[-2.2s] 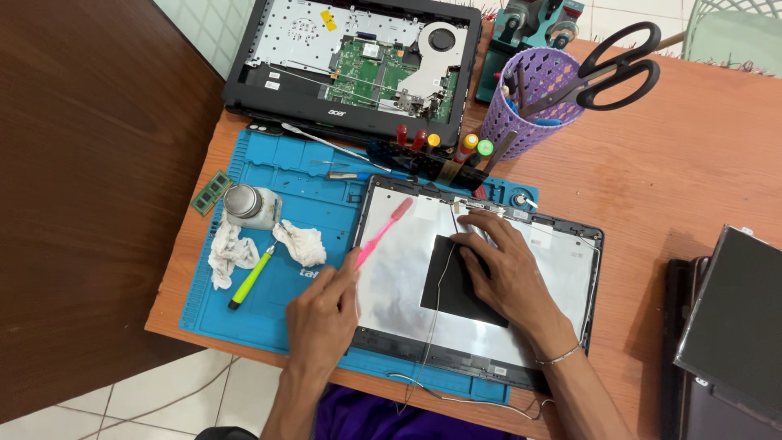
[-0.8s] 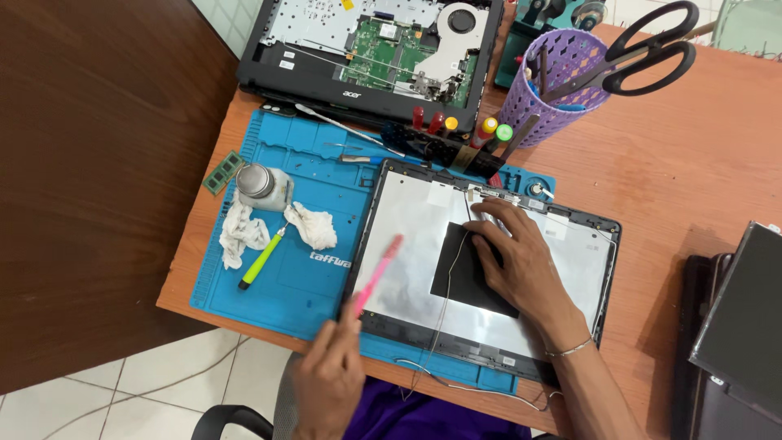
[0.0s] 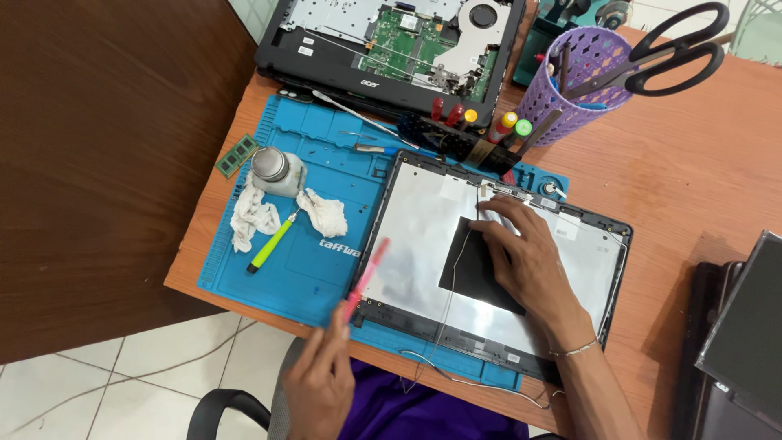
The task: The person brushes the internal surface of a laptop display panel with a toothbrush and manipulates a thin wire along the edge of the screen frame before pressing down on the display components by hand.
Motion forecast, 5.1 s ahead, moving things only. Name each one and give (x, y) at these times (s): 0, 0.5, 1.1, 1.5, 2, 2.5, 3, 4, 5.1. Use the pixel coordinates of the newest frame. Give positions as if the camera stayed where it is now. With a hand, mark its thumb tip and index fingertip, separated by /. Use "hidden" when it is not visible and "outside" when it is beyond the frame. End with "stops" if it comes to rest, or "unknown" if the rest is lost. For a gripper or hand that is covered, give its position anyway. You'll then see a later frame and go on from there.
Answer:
pink toothbrush: (359, 288) (359, 303) (336, 322) (331, 333) (334, 339) (331, 323) (342, 307) (350, 282) (349, 240)
left hand: (343, 331)/(341, 306) (345, 340)/(341, 317) (319, 359)/(317, 336) (312, 379)/(310, 351) (318, 385)/(314, 354) (315, 368)/(311, 342) (328, 346)/(324, 320) (334, 319)/(332, 294) (339, 280)/(331, 255)
right hand: (486, 237)/(473, 225) (486, 240)/(471, 226) (460, 265)/(471, 226) stops

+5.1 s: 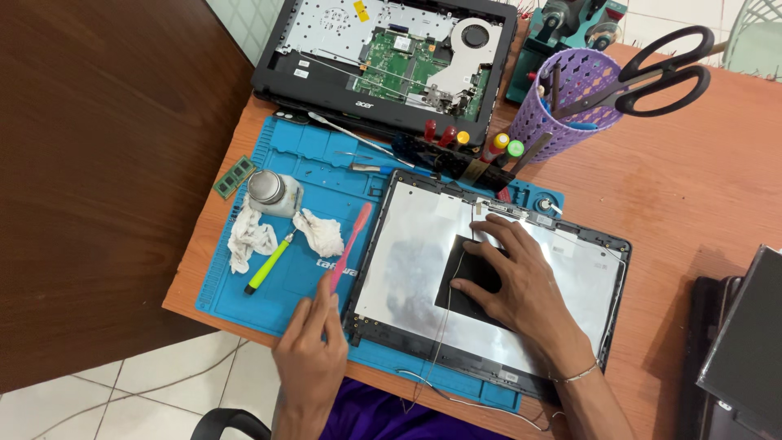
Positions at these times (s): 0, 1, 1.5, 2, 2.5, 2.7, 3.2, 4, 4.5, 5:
pink toothbrush: (343, 259) (356, 262) (363, 209) (365, 206) (375, 216) (383, 219) (395, 222) (373, 217) (374, 237) (392, 235)
left hand: (333, 300)/(325, 275) (340, 302)/(337, 273) (351, 252)/(347, 225) (352, 253)/(349, 225) (363, 252)/(359, 227) (369, 257)/(366, 231) (380, 261)/(378, 233) (359, 261)/(359, 231) (350, 287)/(351, 256) (375, 275)/(371, 246)

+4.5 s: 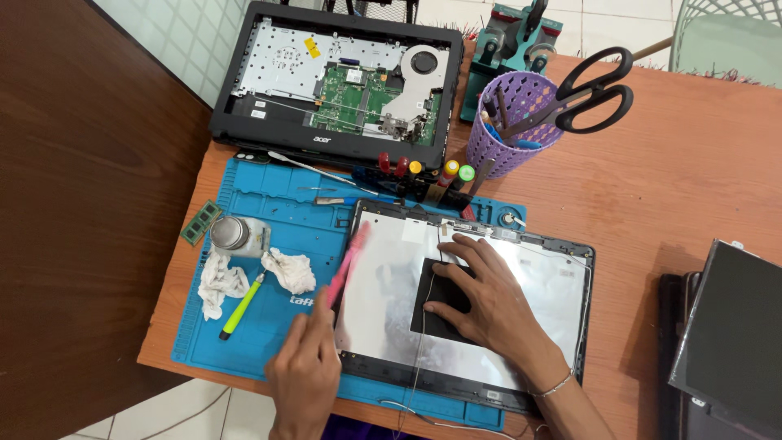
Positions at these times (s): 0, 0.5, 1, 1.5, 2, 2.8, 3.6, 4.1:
pink toothbrush: (345, 268) (363, 263) (335, 246) (338, 242) (330, 263) (320, 340) (302, 413) (295, 409)
left hand: (324, 321)/(322, 289) (349, 305)/(343, 276) (327, 290)/(321, 263) (325, 286)/(320, 257) (319, 304)/(314, 276) (307, 386)/(303, 361) outside/(282, 437) outside/(271, 424)

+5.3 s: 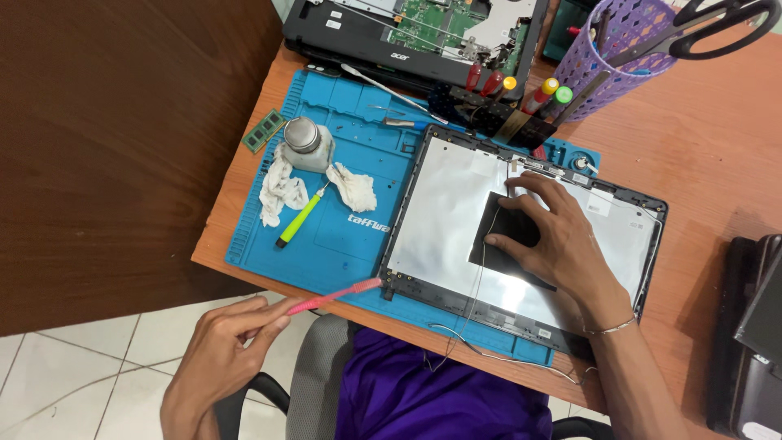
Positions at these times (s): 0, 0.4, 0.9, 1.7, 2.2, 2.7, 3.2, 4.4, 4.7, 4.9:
pink toothbrush: (320, 301) (339, 262) (332, 269) (338, 262) (325, 282) (343, 269) (344, 273) (327, 287) (343, 292) (341, 292)
left hand: (284, 320)/(298, 294) (308, 283)/(316, 262) (297, 291)/(310, 268) (305, 281)/(319, 258) (287, 298)/(302, 277) (310, 285)/(327, 263) (310, 289)/(325, 268) (289, 298)/(299, 280) (309, 303)/(323, 286) (303, 302)/(318, 284)

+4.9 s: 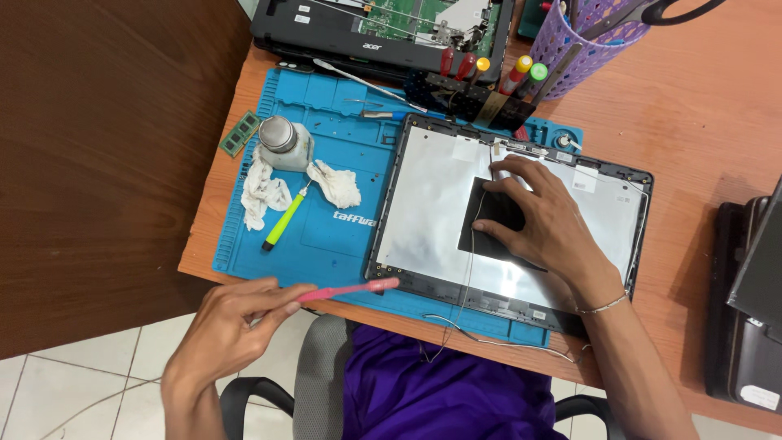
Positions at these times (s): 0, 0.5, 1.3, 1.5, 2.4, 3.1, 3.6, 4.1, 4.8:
pink toothbrush: (332, 292) (351, 286) (365, 279) (363, 290) (385, 281) (350, 285) (336, 275) (320, 280) (325, 259)
left hand: (295, 305)/(309, 285) (318, 297)/(333, 281) (329, 291)/(348, 273) (331, 295)/(352, 282) (354, 288)/(375, 271) (314, 299)/(327, 279) (310, 282)/(319, 269) (293, 287)/(302, 271) (289, 271)/(296, 255)
right hand: (477, 227)/(492, 188) (477, 229)/(490, 191) (476, 227)/(490, 190) (477, 227)/(490, 189) (476, 227)/(491, 190) (472, 253)/(457, 232) (436, 305)/(438, 274) (432, 304)/(433, 275) (441, 305)/(439, 275)

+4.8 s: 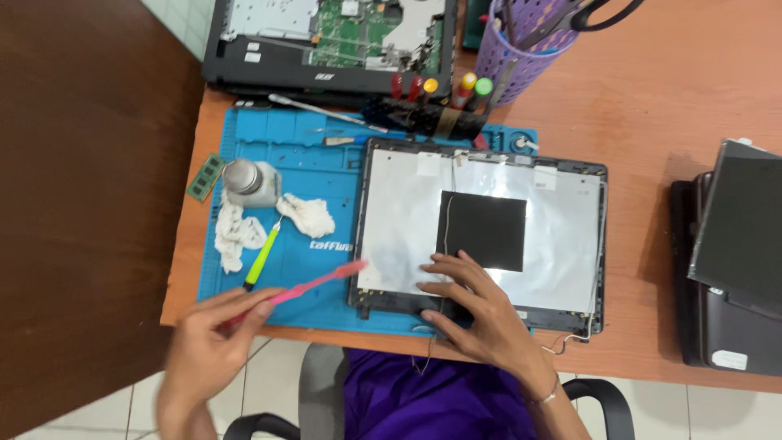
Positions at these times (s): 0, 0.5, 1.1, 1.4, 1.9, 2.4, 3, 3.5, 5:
pink toothbrush: (304, 287) (339, 210) (345, 195) (332, 204) (352, 281) (361, 279) (361, 294) (348, 300) (313, 303)
laptop display cover with silver lining and wires: (480, 235) (476, 235) (480, 223) (484, 218) stops
left hand: (268, 305)/(274, 288) (332, 245)/(340, 250) (345, 235)/(352, 236) (322, 236)/(321, 235) (330, 277)/(312, 291) (340, 279)/(321, 291) (341, 292)/(325, 299) (326, 302)/(313, 305) (288, 309)/(273, 321)
right hand: (424, 317)/(418, 287) (586, 246)/(617, 215) (597, 238)/(623, 206) (563, 253)/(588, 215) (477, 307)/(481, 255) stops

